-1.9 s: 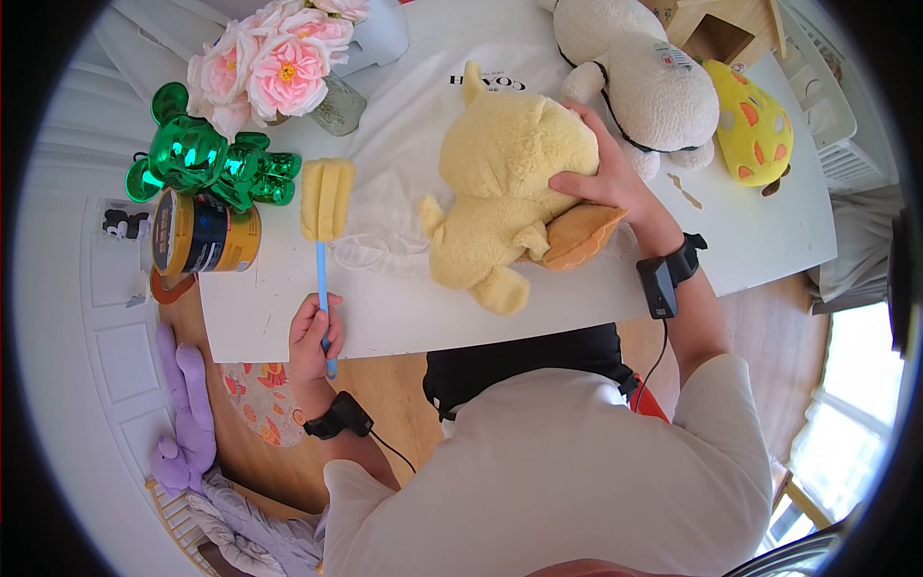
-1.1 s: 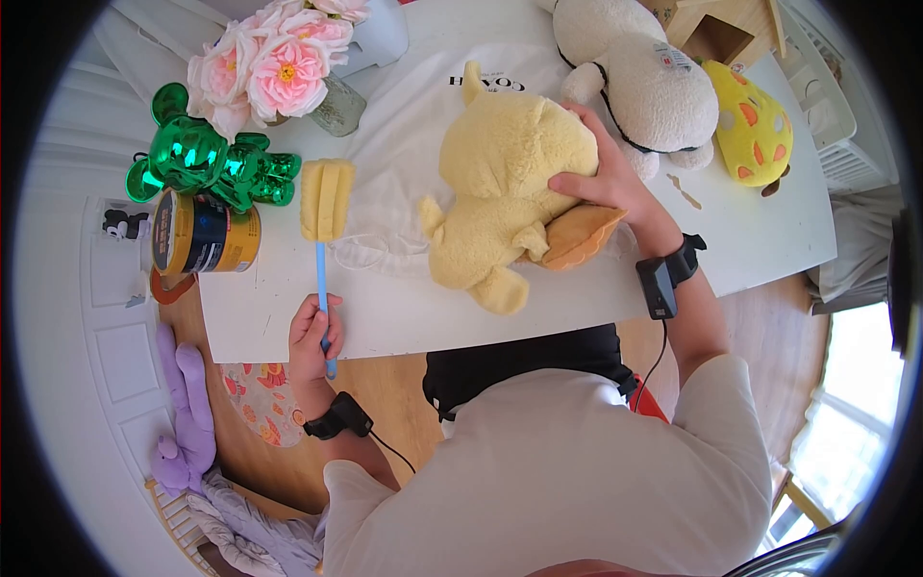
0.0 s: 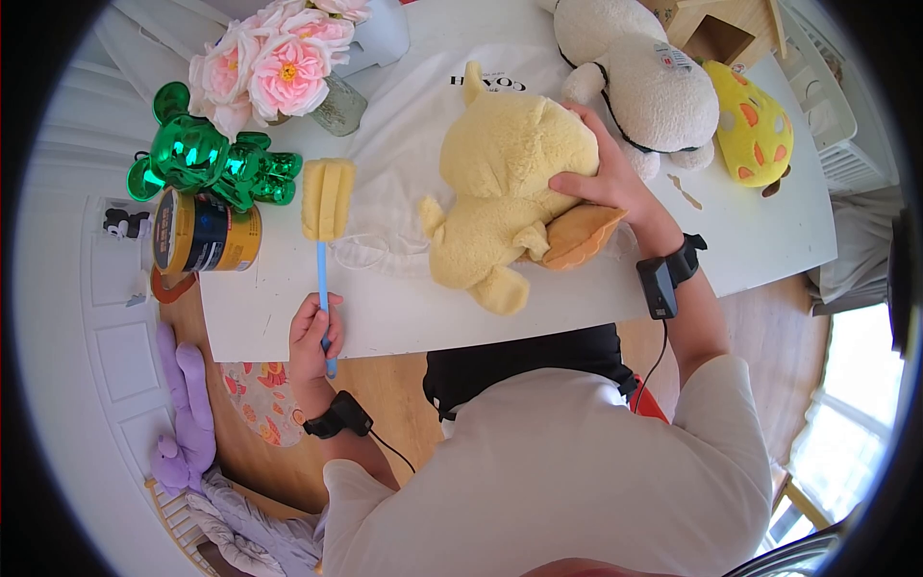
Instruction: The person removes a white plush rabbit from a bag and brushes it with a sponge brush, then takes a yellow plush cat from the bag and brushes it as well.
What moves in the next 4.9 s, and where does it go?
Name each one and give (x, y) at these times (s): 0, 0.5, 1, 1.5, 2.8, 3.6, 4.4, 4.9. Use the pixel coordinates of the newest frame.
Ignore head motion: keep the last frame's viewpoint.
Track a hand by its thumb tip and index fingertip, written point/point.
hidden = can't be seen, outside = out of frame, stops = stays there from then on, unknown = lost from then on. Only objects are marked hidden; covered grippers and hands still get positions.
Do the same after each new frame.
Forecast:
yellow sponge brush with blue handle: (322, 239) (325, 243) (329, 247) (410, 284) (410, 241) (426, 174) (404, 161) (386, 163)
left hand: (322, 308)/(338, 300) (323, 310)/(338, 301) (325, 313)/(340, 301) (365, 337)/(377, 322) (358, 314)/(374, 291) (367, 271)/(376, 233) (356, 264)/(364, 223) (345, 264)/(351, 227)

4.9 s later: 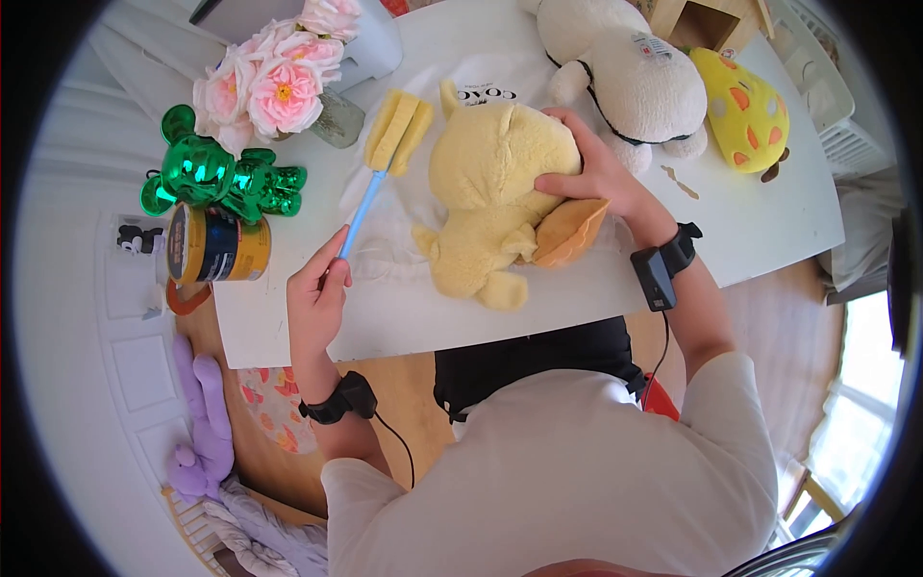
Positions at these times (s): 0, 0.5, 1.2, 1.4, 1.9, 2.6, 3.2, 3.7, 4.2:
yellow sponge brush with blue handle: (381, 172) (368, 188) (388, 196) (390, 196) (393, 194) (377, 195) (378, 196) (388, 202) (401, 98)
yellow plush cat: (498, 196) (499, 195) (494, 196) (495, 195) (498, 192) (516, 181) (554, 173) (526, 190) (516, 208)
left hand: (346, 269)/(351, 233) (338, 274)/(341, 241) (362, 272)/(383, 263) (362, 271)/(383, 266) (361, 274)/(381, 267) (347, 278)/(370, 273) (349, 277)/(370, 272) (351, 281)/(373, 277) (392, 218)/(416, 215)
right hand: (537, 182)/(534, 122) (540, 180)/(535, 121) (537, 181)/(534, 118) (537, 181)/(533, 118) (538, 180)/(533, 119) (558, 185)/(551, 116) (584, 169)/(572, 126) (557, 199)/(557, 132) (558, 208)/(552, 128)

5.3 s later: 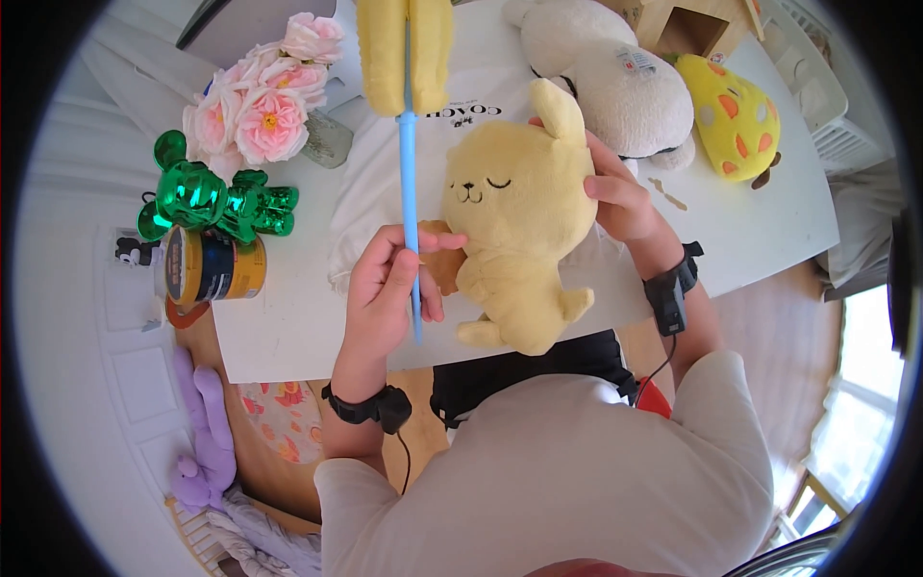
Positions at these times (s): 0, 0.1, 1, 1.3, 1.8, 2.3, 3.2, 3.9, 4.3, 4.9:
yellow sponge brush with blue handle: (408, 118) (433, 134) (524, 324) (470, 185) (476, 256) (448, 268) (411, 188) (434, 207) (466, 188) (545, 275)
yellow plush cat: (519, 224) (524, 221) (537, 239) (537, 238) (539, 242) (546, 239) (539, 233) (537, 233) (542, 238) (532, 231)
left hand: (408, 248)/(431, 244) (412, 254)/(434, 249) (400, 356)/(431, 324) (402, 335)/(416, 273) (386, 364)/(407, 321) (374, 342)/(384, 316) (359, 304)/(359, 268) (360, 298)/(368, 274) (381, 307)/(384, 274) (394, 333)/(407, 301)
right hand: (592, 175)/(539, 127) (600, 166)/(544, 121) (587, 124)/(555, 133) (590, 123)/(556, 134) (589, 123)/(556, 137) (592, 122)/(561, 135) (596, 119)/(562, 133) stops

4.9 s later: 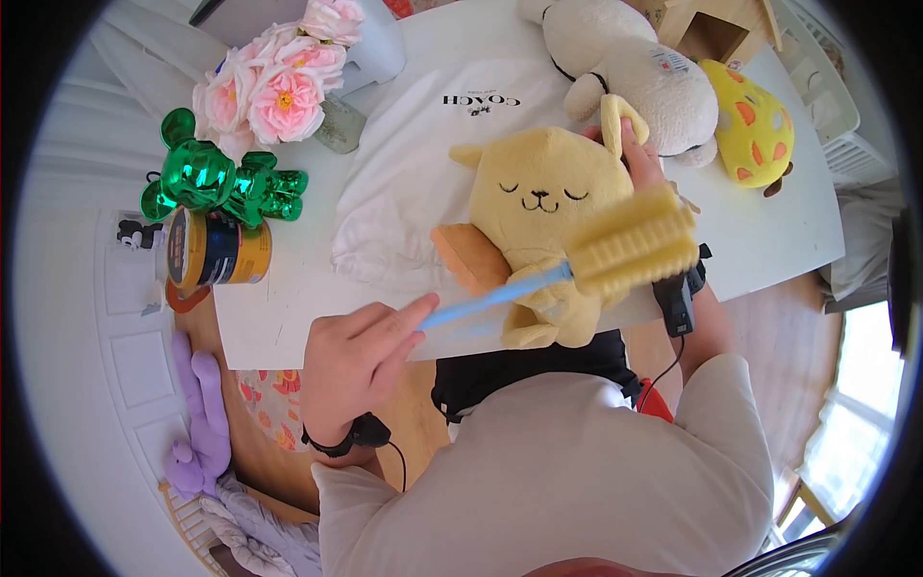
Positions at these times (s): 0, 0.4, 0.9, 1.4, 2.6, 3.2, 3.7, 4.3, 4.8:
yellow sponge brush with blue handle: (565, 270) (420, 247) (449, 373) (464, 377) (428, 352) (420, 305) (450, 361) (384, 233) (370, 229)
left hand: (407, 323)/(423, 290) (353, 335)/(357, 307) (347, 376)/(361, 356) (367, 377)/(382, 356) (346, 369)/(358, 348) (347, 366)/(359, 344) (355, 380)/(370, 369) (353, 323)/(367, 309) (349, 319)/(362, 306)
right hand: (624, 120)/(588, 133) (625, 118)/(588, 133) (621, 120)/(584, 136) (622, 119)/(587, 133) (621, 120)/(588, 135) (623, 119)/(588, 135) (622, 121)/(588, 136) (622, 123)/(583, 130) (615, 152)/(566, 120)

